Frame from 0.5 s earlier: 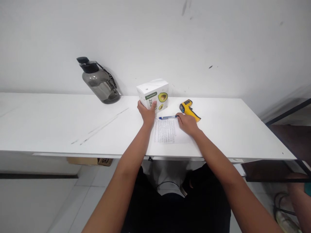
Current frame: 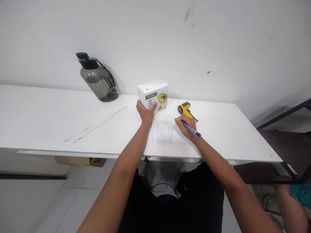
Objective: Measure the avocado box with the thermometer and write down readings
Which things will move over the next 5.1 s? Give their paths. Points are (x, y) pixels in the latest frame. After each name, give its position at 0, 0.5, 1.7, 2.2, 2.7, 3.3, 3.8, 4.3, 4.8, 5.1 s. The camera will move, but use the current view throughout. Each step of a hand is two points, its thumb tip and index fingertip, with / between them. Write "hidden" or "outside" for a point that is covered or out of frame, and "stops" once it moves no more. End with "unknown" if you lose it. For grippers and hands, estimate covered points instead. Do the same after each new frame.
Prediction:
blue pen: (191, 129) (188, 133) (188, 132) (188, 132) (189, 132) (189, 132) (189, 132) (191, 133) (190, 134) (179, 134)
right hand: (176, 119)/(177, 123) (174, 130)/(178, 137) (176, 131)/(179, 137) (175, 131)/(178, 137) (176, 131)/(179, 137) (176, 130)/(181, 137) (177, 131)/(181, 137) (179, 125)/(177, 129) (175, 128)/(177, 127) (175, 130)/(177, 123)

